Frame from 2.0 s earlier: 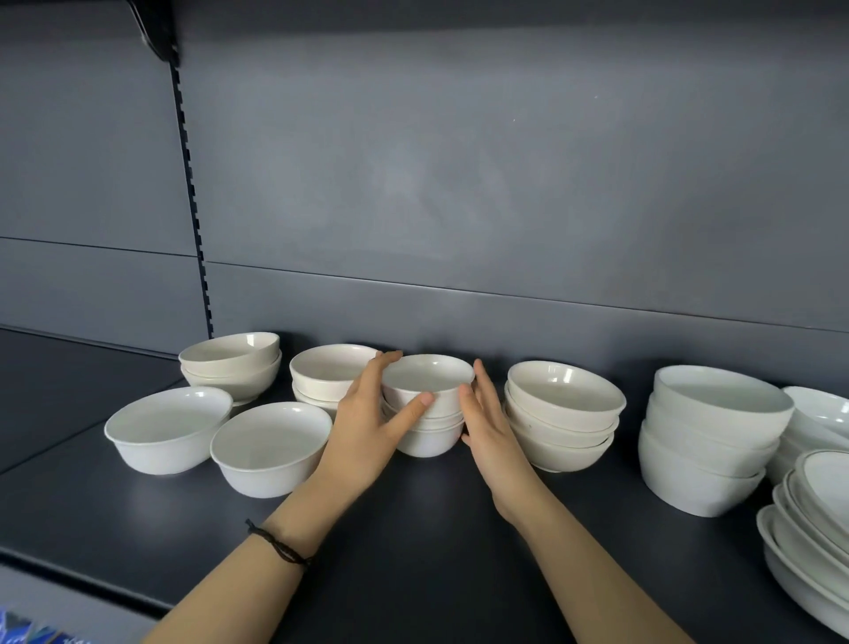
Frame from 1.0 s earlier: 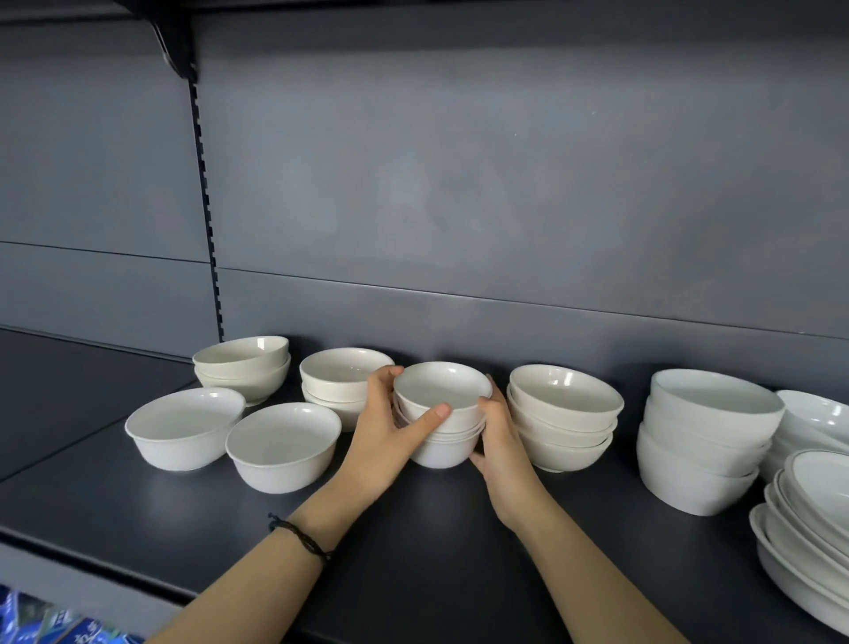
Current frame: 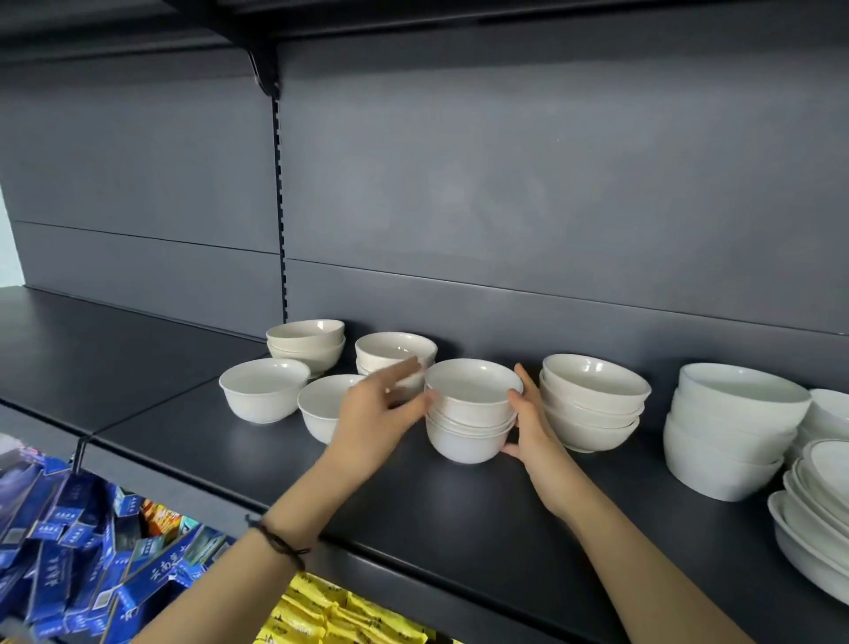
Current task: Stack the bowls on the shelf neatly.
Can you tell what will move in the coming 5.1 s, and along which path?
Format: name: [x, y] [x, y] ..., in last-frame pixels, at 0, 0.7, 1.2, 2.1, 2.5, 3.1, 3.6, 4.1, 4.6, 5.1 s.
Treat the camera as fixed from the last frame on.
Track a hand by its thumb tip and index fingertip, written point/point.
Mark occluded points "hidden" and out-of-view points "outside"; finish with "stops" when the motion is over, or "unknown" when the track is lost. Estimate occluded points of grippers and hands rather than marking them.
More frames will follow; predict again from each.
small white bowl: [322, 405] [346, 408] [407, 329] [474, 370] stops
small white bowl: [264, 389] [264, 389] [264, 389] [264, 389] [264, 389] [264, 389] [264, 389] [268, 386] [280, 390] [397, 327]
left hand: [435, 394]/[430, 371] [341, 434]/[324, 423] [393, 344]/[375, 341] [488, 414]/[449, 353] [485, 414]/[444, 350] [478, 405]/[444, 346] [392, 397]/[377, 362] [281, 409]/[261, 395] [287, 396]/[259, 399] [386, 334]/[365, 330]
right hand: [505, 385]/[516, 358] [465, 422]/[510, 361] [465, 416]/[508, 362] [470, 416]/[485, 373] [470, 420]/[487, 365] [463, 431]/[494, 367] [458, 429]/[512, 349] stops

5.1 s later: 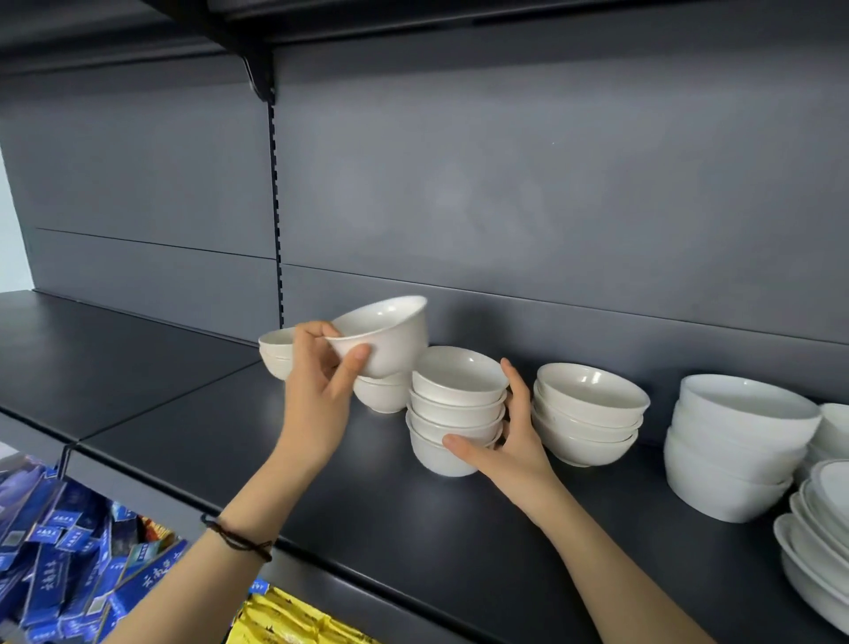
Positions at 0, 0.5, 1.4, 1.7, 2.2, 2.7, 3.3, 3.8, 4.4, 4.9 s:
stack of three small white bowls: [455, 430] [455, 435] [471, 425] [474, 417] [467, 415] stops
small white bowl: [379, 336] [456, 344] [472, 353] [477, 347] stops
pair of cream bowls: [276, 353] [276, 353] [276, 353] [276, 353] [276, 353] [276, 353] [289, 348] [260, 315] [341, 326] [351, 334]
pair of cream bowls: [382, 392] [382, 392] [382, 392] [382, 392] [382, 392] [382, 392] [370, 368] [344, 364] [351, 381] [337, 377]
left hand: [366, 343]/[344, 339] [449, 361]/[424, 350] [480, 380]/[454, 356] [470, 379]/[457, 342] [375, 441]/[365, 426] [270, 370]/[254, 337] [299, 365]/[272, 344] [277, 333]/[243, 314] [350, 360]/[321, 323] [337, 352]/[325, 313]
right hand: [444, 442]/[502, 361] [442, 443]/[504, 360] [446, 445]/[514, 352] [457, 428]/[514, 357] [416, 457]/[414, 420] [346, 419]/[381, 370] [353, 396]/[399, 356] [335, 387]/[372, 350] [347, 390]/[416, 339] [348, 383]/[419, 337]

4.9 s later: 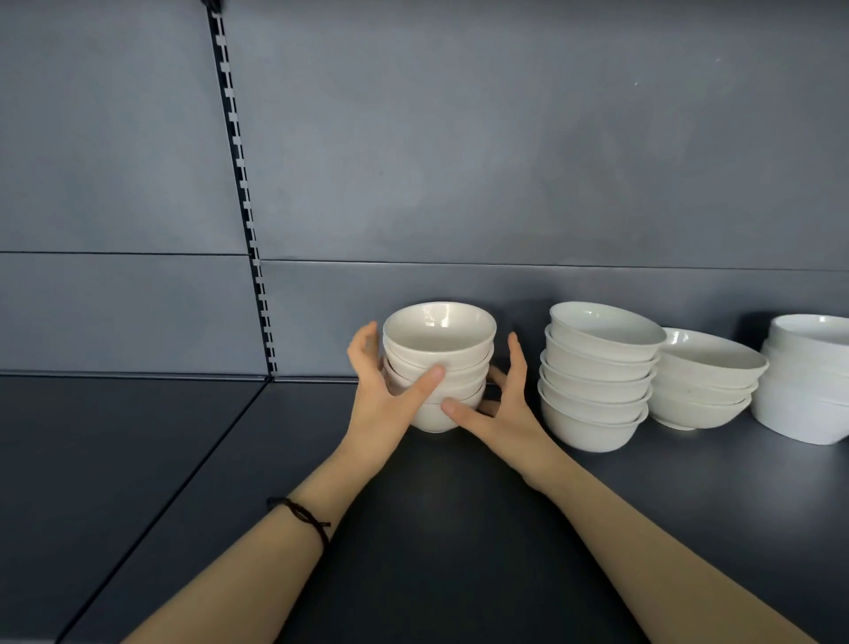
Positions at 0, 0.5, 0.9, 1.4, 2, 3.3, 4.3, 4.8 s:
stack of three small white bowls: [593, 409] [593, 409] [593, 409] [593, 409] hidden [614, 408] [538, 405] [537, 409]
small white bowl: [600, 365] [600, 365] [600, 365] [600, 365] [600, 365] [623, 363] [546, 363] [564, 364]
small white bowl: [606, 331] [606, 331] [606, 331] [606, 331] [606, 331] [622, 330] [538, 329] [553, 330]
pair of cream bowls: [439, 343] [443, 349] [454, 359] [463, 378] [671, 413] [798, 402] [787, 403] [801, 404]
pair of cream bowls: [435, 402] [440, 414] [449, 430] [462, 460] [707, 528] [835, 497] [821, 495] [838, 497]
left hand: [445, 371]/[386, 320] [420, 370]/[384, 329] [449, 398]/[415, 345] [467, 420]/[432, 347] [750, 486]/[611, 378] [711, 416]/[576, 340] [596, 404]/[502, 347] outside/[739, 392]
right hand: [443, 405]/[511, 330] [448, 393]/[475, 335] [465, 381]/[486, 335] [478, 400]/[495, 351] [768, 453]/[696, 364] outside/[817, 374] outside/[811, 380] outside/[824, 377]

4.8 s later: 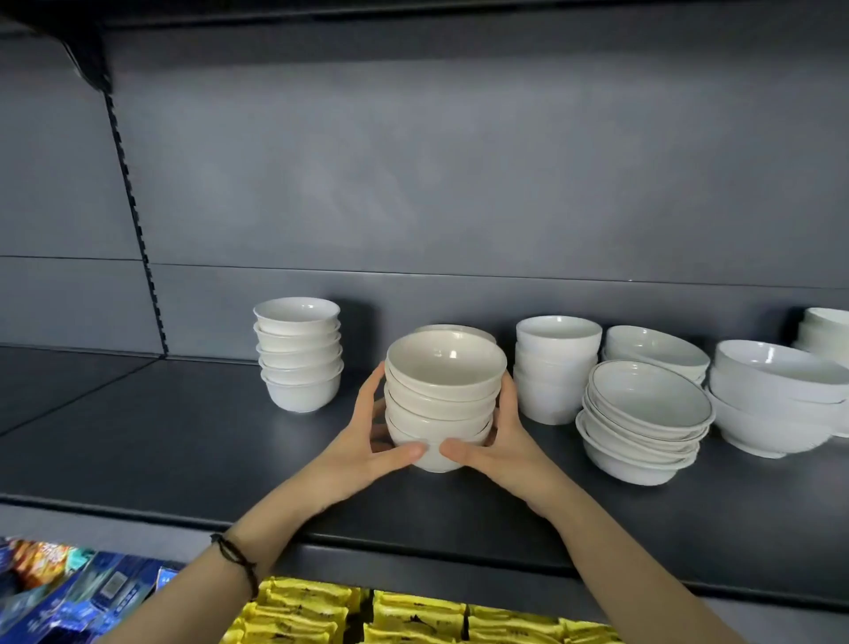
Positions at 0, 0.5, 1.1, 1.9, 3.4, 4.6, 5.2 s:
pair of cream bowls: [444, 373] [440, 370] [455, 252] [459, 295] [453, 299] [449, 293] [444, 276]
pair of cream bowls: [438, 440] [434, 438] [444, 304] [451, 337] [446, 340] [441, 342] [437, 327]
stack of three cream bowls: [455, 329] [455, 329] [455, 329] [455, 329] [442, 383] [436, 381] [435, 373]
left hand: [428, 449]/[393, 360] [432, 460]/[396, 359] [442, 316]/[417, 248] [450, 352]/[427, 294] [422, 310]/[424, 292] [399, 316]/[425, 322] [394, 297]/[421, 307]
right hand: [437, 452]/[484, 356] [430, 444]/[481, 349] [442, 307]/[498, 248] [450, 342]/[496, 290] [482, 314]/[492, 290] [461, 317]/[470, 305] [461, 303]/[468, 286]

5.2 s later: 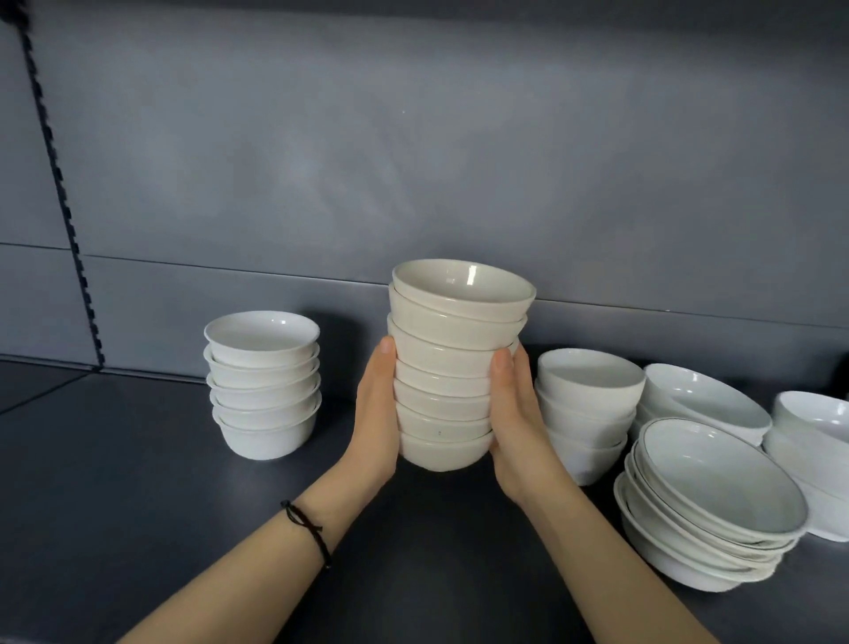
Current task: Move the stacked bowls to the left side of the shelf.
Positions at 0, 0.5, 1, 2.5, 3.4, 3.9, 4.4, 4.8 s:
pair of cream bowls: [460, 303] [374, 278] outside outside outside outside outside outside
pair of cream bowls: [447, 369] [359, 367] outside outside outside outside outside outside
stack of three cream bowls: [444, 432] [377, 445] outside outside outside outside outside outside
left hand: [394, 327]/[425, 336] [310, 327]/[357, 317] outside outside outside outside outside outside
right hand: [490, 349]/[487, 315] [436, 332]/[424, 291] outside outside outside outside outside outside

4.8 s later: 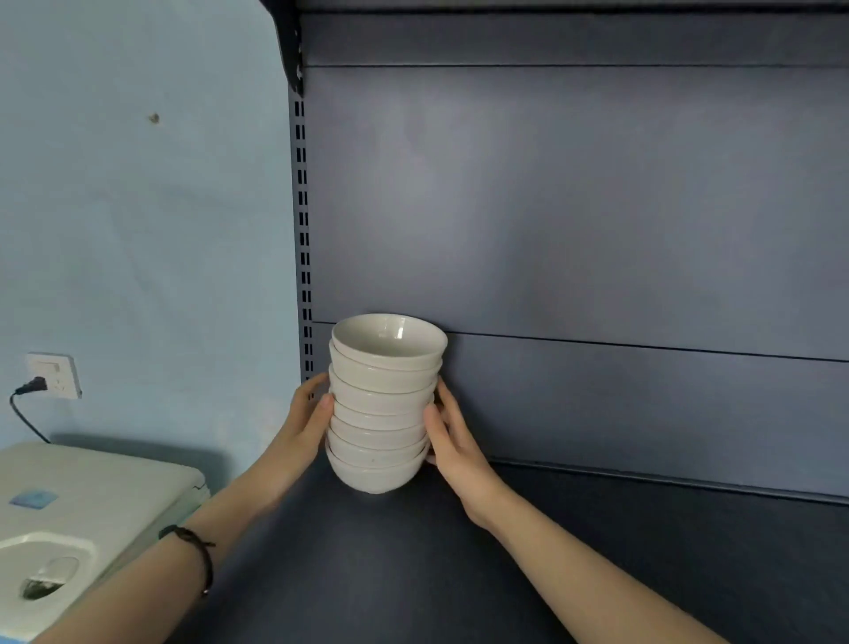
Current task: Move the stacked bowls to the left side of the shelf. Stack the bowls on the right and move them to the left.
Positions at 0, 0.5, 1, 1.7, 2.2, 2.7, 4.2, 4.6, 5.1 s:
pair of cream bowls: [387, 352] [455, 391] hidden hidden hidden hidden hidden hidden hidden
pair of cream bowls: [381, 408] [452, 455] hidden hidden hidden hidden hidden hidden hidden
stack of three cream bowls: [377, 458] [452, 524] hidden hidden hidden hidden hidden hidden hidden
left hand: [328, 383]/[332, 375] [709, 557]/[684, 533] outside unknown
right hand: [421, 402]/[428, 371] [812, 564]/[823, 576] unknown

